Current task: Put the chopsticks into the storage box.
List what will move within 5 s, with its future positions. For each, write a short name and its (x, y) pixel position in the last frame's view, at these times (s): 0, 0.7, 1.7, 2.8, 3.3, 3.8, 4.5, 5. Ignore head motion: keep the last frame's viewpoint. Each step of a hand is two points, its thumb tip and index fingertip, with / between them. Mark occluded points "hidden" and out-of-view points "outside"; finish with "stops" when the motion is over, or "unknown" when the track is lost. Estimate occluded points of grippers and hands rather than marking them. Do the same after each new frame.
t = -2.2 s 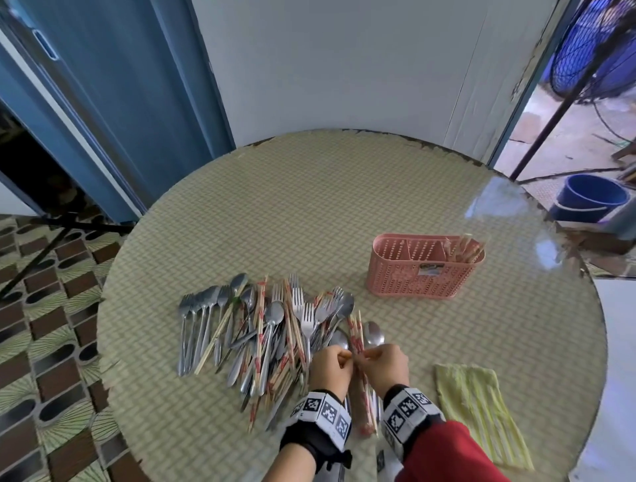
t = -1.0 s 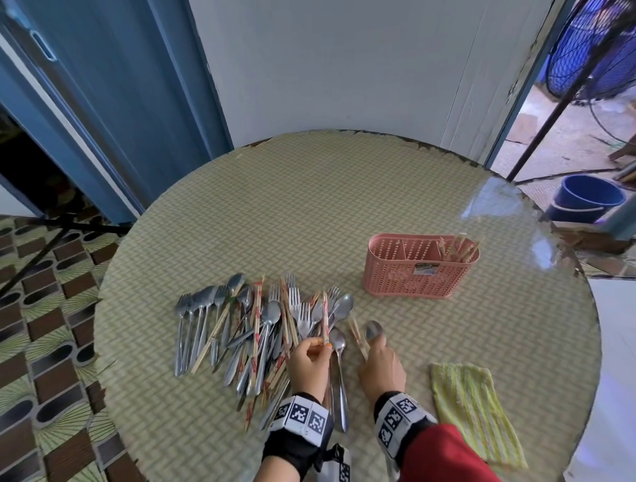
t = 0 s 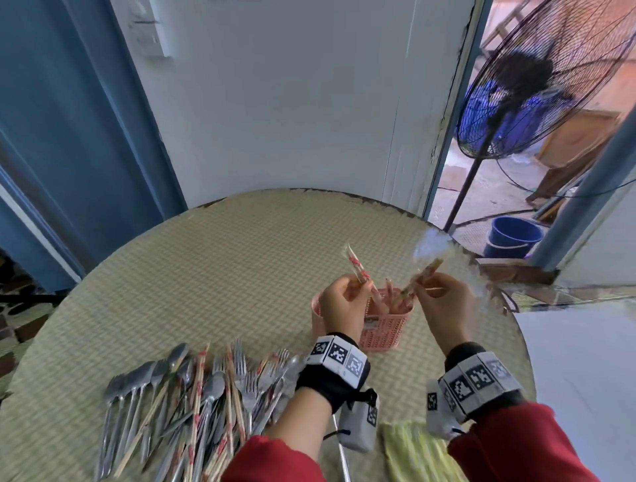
bunch of wrapped chopsticks: (413, 286) (413, 286) (406, 297) (406, 297) (406, 297) (406, 297) hidden hidden
bunch of wrapped chopsticks: (147, 419) (147, 419) (147, 419) (142, 405) (147, 405) (153, 368) (323, 278) (381, 273)
bunch of wrapped chopsticks: (236, 398) (236, 398) (236, 398) (205, 378) (193, 388) (225, 352) (421, 296) (407, 279)
left hand: (369, 281)/(369, 283) (383, 298)/(383, 292) (229, 418)/(226, 413) (140, 425)/(145, 428) (153, 418)/(146, 422) (155, 394)/(159, 387) (325, 291)/(322, 291) (385, 281)/(382, 281)
right hand: (415, 282)/(416, 282) (396, 303)/(392, 299) (268, 425)/(254, 423) (203, 396)/(204, 397) (197, 409)/(203, 413) (222, 367)/(216, 372) (402, 293)/(406, 300) (399, 282)/(405, 290)

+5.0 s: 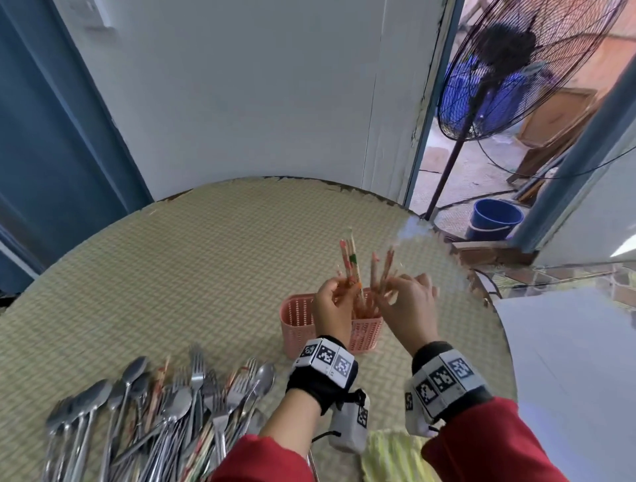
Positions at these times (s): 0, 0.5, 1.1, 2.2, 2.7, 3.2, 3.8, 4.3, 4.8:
bunch of wrapped chopsticks: hidden hidden hidden (151, 390) (172, 373) (178, 368) (193, 364) (203, 388) (213, 415)
bunch of wrapped chopsticks: hidden hidden hidden hidden hidden hidden (143, 405) (110, 394) (130, 425)
left hand: (357, 284)/(355, 284) (368, 291)/(367, 282) (248, 365)/(248, 344) (133, 416)/(133, 412) (159, 421)/(141, 423) (143, 396)/(146, 389) (150, 413)/(144, 394) (110, 397)/(108, 396) (139, 440)/(131, 413)
right hand: (373, 285)/(379, 293) (372, 279)/(368, 277) (343, 322)/(369, 277) (144, 408)/(147, 409) (163, 369)/(172, 374) (172, 349)/(178, 350) (195, 339)/(200, 347) (206, 356)/(205, 339) (211, 387)/(210, 383)

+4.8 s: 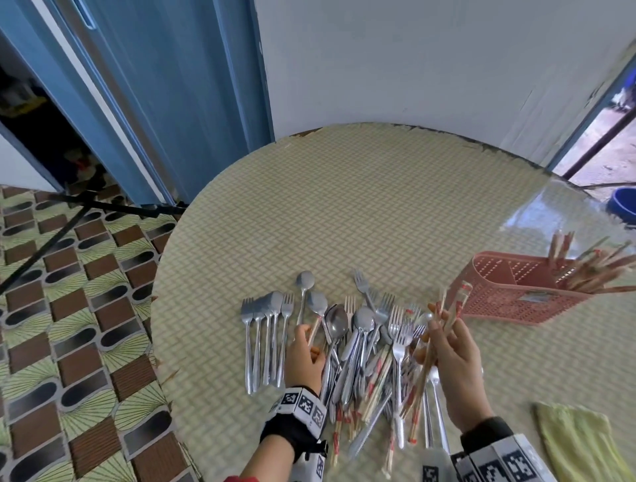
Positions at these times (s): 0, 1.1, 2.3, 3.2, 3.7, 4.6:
bunch of wrapped chopsticks: (434, 348) (580, 327) outside (616, 255) (608, 275) hidden
bunch of wrapped chopsticks: (314, 335) (458, 272) (590, 235) (567, 251) hidden hidden
left hand: (323, 350)/(314, 326) (464, 274)/(471, 269) (596, 237)/(605, 238) (581, 264)/(577, 263) (551, 292)/(541, 286) (613, 264)/(604, 242)
right hand: (431, 322)/(426, 317) (577, 314)/(577, 317) outside (603, 262)/(606, 269) (595, 295)/(600, 286) outside

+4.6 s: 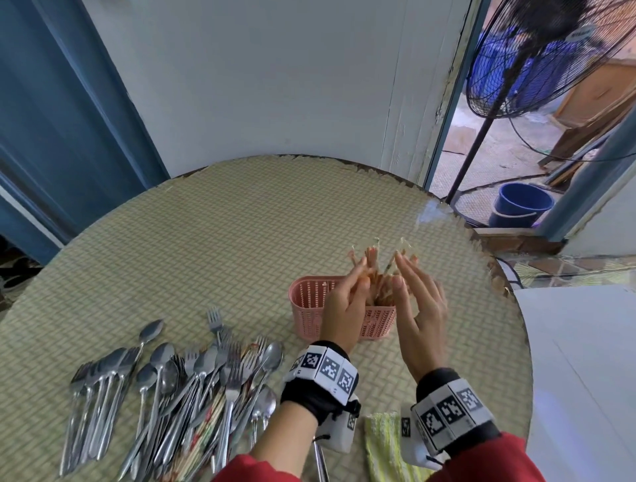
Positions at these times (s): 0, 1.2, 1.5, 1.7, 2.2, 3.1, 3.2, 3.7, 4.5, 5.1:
bunch of wrapped chopsticks: (212, 417) (196, 423) (196, 417) (198, 413) (209, 400) (196, 381) (194, 379) (295, 273) (380, 261) (389, 268)
bunch of wrapped chopsticks: hidden hidden (207, 451) (218, 443) (269, 393) (251, 378) (267, 381) (423, 289) (425, 276) (412, 276)
left hand: (370, 277)/(370, 257) (207, 412)/(206, 413) (209, 412)/(210, 397) (211, 413)/(211, 398) (213, 405)/(211, 400) (216, 393)/(217, 396) (217, 377)/(223, 381) (305, 286)/(316, 284) (378, 269)/(379, 262) (395, 272)/(385, 253)
right hand: (397, 281)/(395, 256) (214, 426)/(211, 416) (217, 418)/(229, 403) (227, 418)/(239, 407) (257, 400)/(257, 397) (241, 380)/(239, 384) (268, 368)/(262, 369) (411, 284)/(411, 286) (408, 279)/(412, 280) (429, 263)/(426, 258)

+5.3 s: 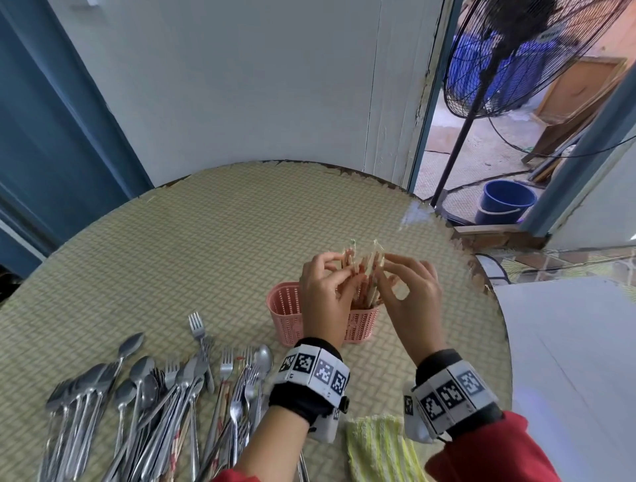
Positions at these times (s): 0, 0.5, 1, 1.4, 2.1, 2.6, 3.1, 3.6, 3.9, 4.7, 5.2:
bunch of wrapped chopsticks: (180, 437) (180, 437) (180, 437) (181, 435) (183, 432) (178, 429) (184, 429) (169, 423) (125, 411) (322, 257) (350, 276)
bunch of wrapped chopsticks: hidden (211, 442) (211, 442) (211, 442) (217, 436) (231, 422) (233, 417) (229, 390) (242, 371) (396, 270) (374, 276)
left hand: (363, 274)/(355, 267) (363, 282)/(365, 255) (224, 392)/(229, 363) (176, 439)/(183, 431) (162, 453)/(171, 430) (182, 429)/(173, 431) (194, 428)/(182, 426) (158, 435)/(168, 443) (115, 401)/(136, 400) (334, 266)/(328, 261) (362, 287)/(358, 273)
right hand: (377, 272)/(379, 268) (356, 279)/(363, 248) (275, 380)/(261, 367) (204, 434)/(194, 429) (217, 433)/(225, 418) (234, 407)/(241, 395) (225, 409)/(237, 401) (229, 372)/(233, 372) (239, 361)/(243, 360) (401, 260)/(411, 254) (368, 288)/(371, 275)

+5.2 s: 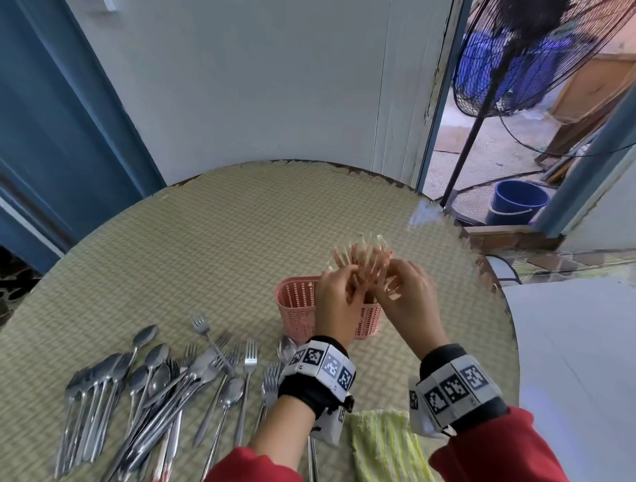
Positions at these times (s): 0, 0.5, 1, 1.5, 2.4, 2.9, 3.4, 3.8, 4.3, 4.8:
wrapped chopsticks: (162, 457) (162, 457) (162, 457) (162, 457) (152, 471) (103, 449) (84, 445) (93, 431) (135, 427) (249, 314)
wrapped chopsticks: hidden hidden (152, 457) (152, 457) (152, 457) (152, 457) (152, 457) (156, 463) (175, 421) (338, 305)
metal fork: hidden hidden (168, 411) (168, 411) (168, 411) (153, 398) (226, 379) (226, 379) hidden hidden
left hand: (367, 281)/(364, 268) (368, 272)/(370, 266) (353, 300)/(350, 279) (188, 404)/(194, 393) outside (76, 463)/(71, 456) (65, 421)/(66, 413) (75, 419)/(85, 410) (113, 385)/(116, 387) (220, 300)/(222, 295)
right hand: (373, 282)/(377, 269) (369, 257)/(368, 247) (360, 275)/(363, 260) (235, 390)/(224, 387) (181, 473)/(192, 462) (188, 395)/(184, 404) (188, 400)/(195, 396) (180, 426)/(191, 416) (207, 408)/(208, 429) (347, 310)/(352, 316)

